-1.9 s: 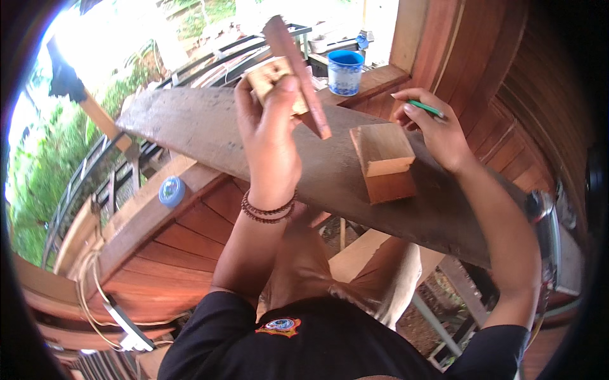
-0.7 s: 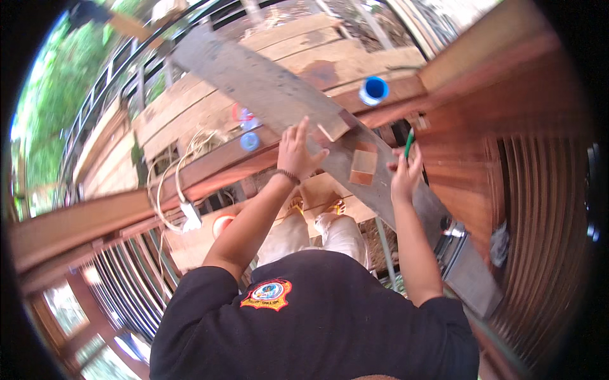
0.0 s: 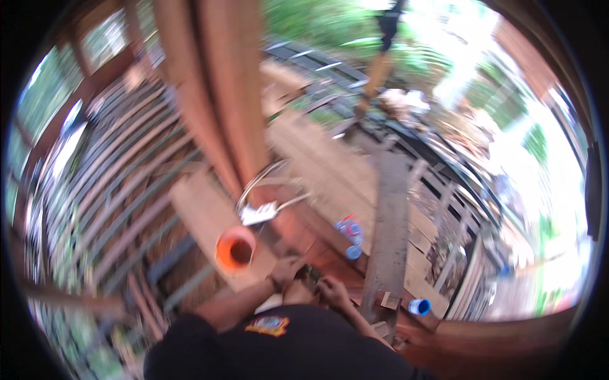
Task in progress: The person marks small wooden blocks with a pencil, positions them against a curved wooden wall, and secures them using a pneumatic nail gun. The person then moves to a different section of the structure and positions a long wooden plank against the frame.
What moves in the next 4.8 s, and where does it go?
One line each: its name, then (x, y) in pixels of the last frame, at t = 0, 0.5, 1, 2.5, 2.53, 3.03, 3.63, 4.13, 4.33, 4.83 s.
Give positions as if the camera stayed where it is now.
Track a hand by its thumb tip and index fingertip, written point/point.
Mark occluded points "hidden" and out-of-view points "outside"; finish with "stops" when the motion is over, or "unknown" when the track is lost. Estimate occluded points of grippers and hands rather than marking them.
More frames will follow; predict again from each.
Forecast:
plain wooden block on a reddish-brown backing plate: (381, 331) hidden hidden (375, 326) (375, 326) (400, 331) (453, 345) (470, 340) (470, 341) (443, 336)
green carpenter's pencil: (310, 276) (292, 284) (229, 262) hidden hidden hidden hidden hidden hidden hidden
left hand: (305, 261)/(308, 266) (280, 284)/(281, 285) (223, 267)/(226, 270) (298, 276)/(298, 274) (309, 280)/(309, 277) (374, 302)/(375, 300) (532, 322)/(553, 295) (555, 299)/(571, 293) (552, 302)/(569, 298) (444, 329)/(464, 316)
right hand: (319, 283)/(317, 284) (306, 281)/(307, 282) (312, 279)/(313, 276) (360, 338)/(374, 332) (363, 335)/(378, 329) (393, 332)/(395, 335) (454, 343)/(448, 347) (471, 339)/(464, 342) (470, 340)/(466, 344) (439, 330)/(438, 330)

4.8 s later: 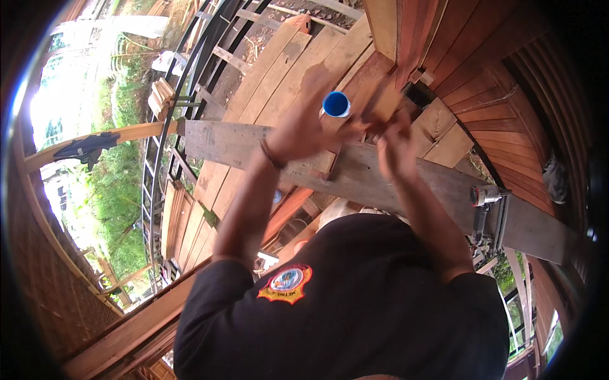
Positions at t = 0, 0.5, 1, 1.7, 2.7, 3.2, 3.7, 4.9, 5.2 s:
wooden block with dark-streaked end on a dark red backing plate: (324, 163) (333, 153) (346, 147) (412, 178) (422, 192) (446, 168) (480, 58) (480, 68) (483, 73)
plain wooden block on a reddish-brown backing plate: (383, 106) (275, 162) (288, 143) (356, 140) (358, 141) (379, 128) (430, 36) (438, 36) (435, 40)
left hand: (354, 128)/(339, 68) (266, 163)/(284, 158) (277, 148)/(291, 140) (341, 135)/(350, 129) (344, 140)/(358, 132) (369, 127)/(378, 123) (429, 40)/(428, 37) (420, 32)/(442, 38) (419, 37)/(441, 45)
right hand: (367, 115)/(376, 101) (318, 153)/(340, 140) (348, 151)/(349, 139) (416, 196)/(408, 173) (417, 213)/(438, 186) (440, 184)/(467, 159) (471, 68)/(490, 61) (497, 71)/(479, 54) (500, 81)/(485, 63)

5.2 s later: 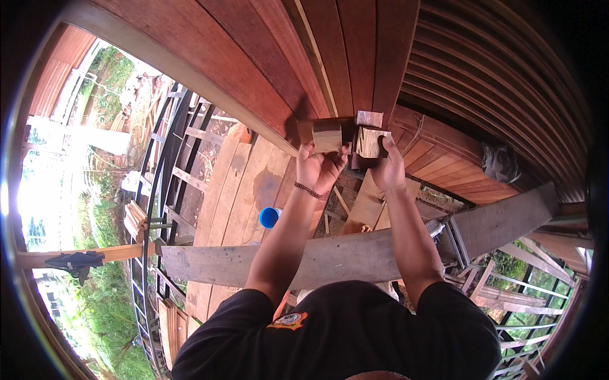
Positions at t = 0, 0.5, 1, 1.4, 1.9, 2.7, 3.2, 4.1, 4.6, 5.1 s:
wooden block with dark-streaked end on a dark red backing plate: (370, 142) (380, 162) (356, 206) (346, 264) (319, 267) (322, 250) (317, 260) (313, 271) stops
plain wooden block on a reddish-brown backing plate: (323, 136) (336, 168) (310, 215) (289, 235) (284, 261) (271, 276) stops
left hand: (310, 139)/(332, 135) (320, 175)/(336, 164) (290, 223)/(302, 205) (280, 253)/(284, 235) (287, 268)/(284, 265) outside outside (319, 326)/(320, 328) (322, 351)/(323, 351) (303, 313)/(303, 309)
right hand: (387, 139)/(370, 130) (400, 157)/(381, 145) (382, 195)/(374, 177) (348, 255)/(357, 244) (324, 262)/(327, 249) (327, 250)/(327, 232) (324, 255)/(315, 242) (345, 301)/(336, 294) (332, 315)/(333, 307) (309, 308)/(306, 305)

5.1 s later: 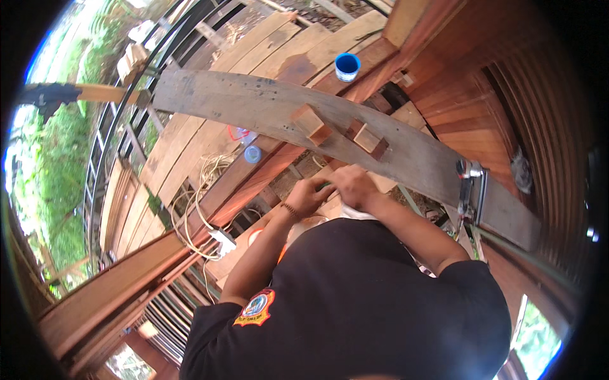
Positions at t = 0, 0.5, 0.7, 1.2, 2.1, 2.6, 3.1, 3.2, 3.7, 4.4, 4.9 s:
wooden block with dark-streaked end on a dark red backing plate: (367, 139) (363, 136) (360, 135) (333, 152) (299, 134) (301, 134) (306, 122) (309, 117) (327, 102) (322, 110) (311, 111)
plain wooden block on a reddish-brown backing plate: (311, 124) (310, 127) (315, 134) (321, 142) (321, 142) (321, 142) (321, 142) (321, 142) (324, 132) (316, 133) (317, 137)
green carpenter's pencil: (324, 184) (366, 137) (367, 130) (345, 144) (368, 129) (362, 144) (366, 136) (369, 134) (341, 97) (337, 103) (327, 97)
left hand: (329, 186)/(326, 184) (309, 142)/(296, 121) (316, 151)/(306, 129) (331, 158)/(336, 154) (309, 153)/(288, 130) (308, 152)/(286, 127) (317, 144)/(302, 120) (322, 139)/(304, 115) (329, 132)/(310, 107) (318, 133)/(313, 108) (320, 130)/(308, 108)
right hand: (337, 184)/(334, 178) (380, 145)/(361, 128) (375, 143)/(359, 122) (344, 164)/(333, 133) (356, 139)/(359, 122) (359, 146)/(361, 140) (364, 142)/(366, 134) (361, 140)/(365, 129) (328, 122)/(324, 91) (321, 133)/(320, 91) (314, 133)/(318, 91)

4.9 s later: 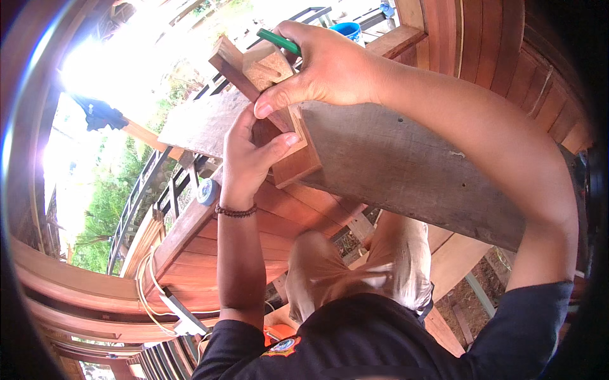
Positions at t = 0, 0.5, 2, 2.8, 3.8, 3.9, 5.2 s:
wooden block with dark-streaked end on a dark red backing plate: (259, 78) (255, 76) (285, 89) (289, 85) (296, 87) (296, 88) (199, 342)
green carpenter's pencil: (279, 41) (280, 41) outside (217, 149) (204, 204) (203, 203) (261, 130)
left hand: (296, 134)/(275, 98) (296, 137)/(273, 98) (272, 47)/(267, 27) (277, 43)/(275, 25) (286, 52)/(282, 27) (284, 51)/(279, 29) (171, 294)/(197, 293)
right hand: (260, 116)/(275, 52) (263, 120)/(282, 56) outside (280, 116)/(267, 109) (258, 153)/(261, 146) (256, 149)/(260, 143) (296, 128)/(291, 125)

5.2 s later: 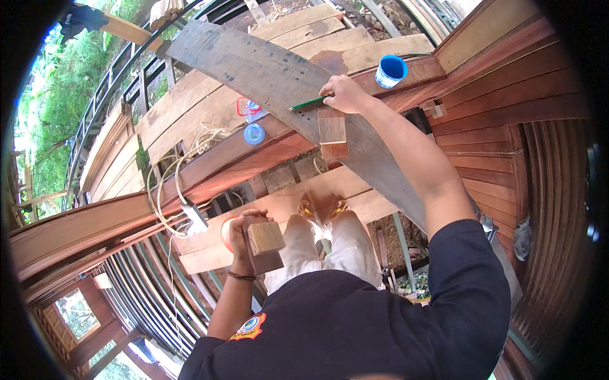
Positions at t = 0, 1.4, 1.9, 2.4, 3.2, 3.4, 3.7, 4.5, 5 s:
wooden block with dark-streaked end on a dark red backing plate: (265, 242) (483, 176) (520, 133) (533, 90) (529, 83) (527, 78) (523, 77) (488, 98) (497, 128)
plain wooden block on a reddish-brown backing plate: (333, 132) (383, 139) (494, 84) (509, 61) (514, 56) (509, 52) (502, 52) (477, 84) (476, 66)
left hand: (240, 215)/(259, 211) (372, 151)/(376, 121) (498, 96)/(490, 72) (512, 78)/(504, 61) (519, 74)/(507, 57) (519, 67)/(507, 53) (506, 57)/(496, 50) (479, 97)/(479, 98) (480, 63)/(470, 67)
right hand: (327, 99)/(322, 93) (483, 182)/(495, 163) (520, 143)/(527, 132) (526, 96)/(537, 100) (521, 91)/(534, 92) (520, 85)/(536, 87) (515, 84)/(532, 86) (489, 104)/(487, 102) (499, 129)/(492, 125)

